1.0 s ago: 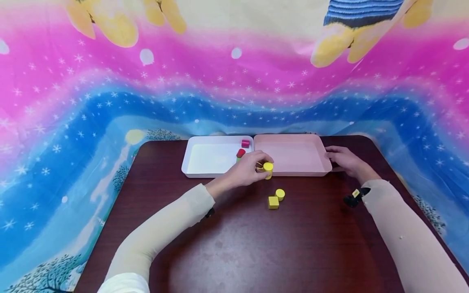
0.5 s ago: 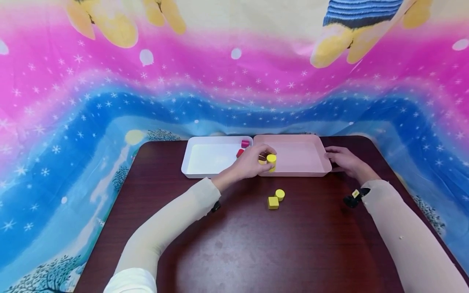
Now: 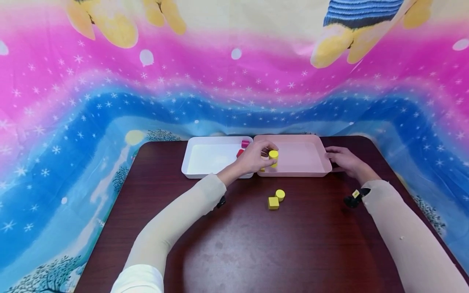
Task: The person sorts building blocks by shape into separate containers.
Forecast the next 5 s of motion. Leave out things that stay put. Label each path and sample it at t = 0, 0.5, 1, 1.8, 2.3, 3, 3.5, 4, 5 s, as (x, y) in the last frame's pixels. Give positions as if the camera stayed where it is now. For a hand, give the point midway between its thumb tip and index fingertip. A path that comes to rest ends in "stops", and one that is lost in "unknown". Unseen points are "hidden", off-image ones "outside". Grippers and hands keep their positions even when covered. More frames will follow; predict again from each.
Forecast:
tall yellow cylinder block: (273, 157) (275, 159) (276, 163) stops
left hand: (280, 157) (281, 158) (282, 163) (285, 165) (285, 165) (286, 162) (284, 161) (283, 165) (289, 185)

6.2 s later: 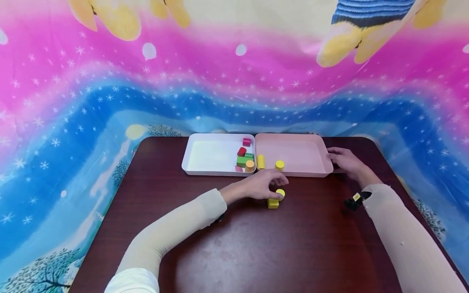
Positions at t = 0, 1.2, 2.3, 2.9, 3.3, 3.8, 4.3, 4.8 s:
short yellow cylinder block: (281, 194) (281, 194) (288, 184) (290, 166) (287, 159) (278, 154) (271, 157) (270, 163)
left hand: (288, 191) (287, 195) (294, 184) (296, 165) (293, 159) (284, 154) (277, 157) (275, 163)

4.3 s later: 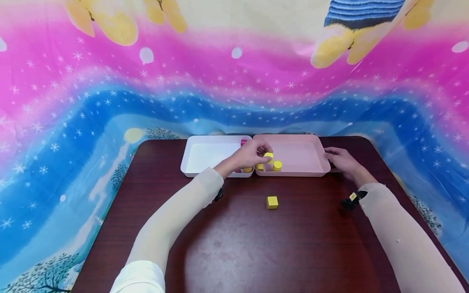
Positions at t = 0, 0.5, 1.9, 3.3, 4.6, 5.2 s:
short yellow cylinder block: (268, 157) (267, 163) (269, 168) stops
left hand: (274, 157) (273, 163) (274, 162) (277, 182) (279, 202) (280, 204)

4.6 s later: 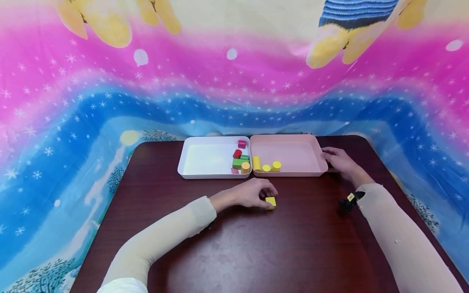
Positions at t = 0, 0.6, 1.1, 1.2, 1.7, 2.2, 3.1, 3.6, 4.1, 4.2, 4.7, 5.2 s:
yellow cube block: (270, 203) (270, 202) (271, 202) (271, 202) (272, 202) (275, 192) (273, 173) (267, 165) (265, 159) (266, 158) (265, 154) (265, 152)
left hand: (277, 203) (277, 204) (276, 205) (277, 205) (278, 204) (280, 193) (279, 175) (273, 167) (272, 160) (272, 159) (271, 154) (272, 152)

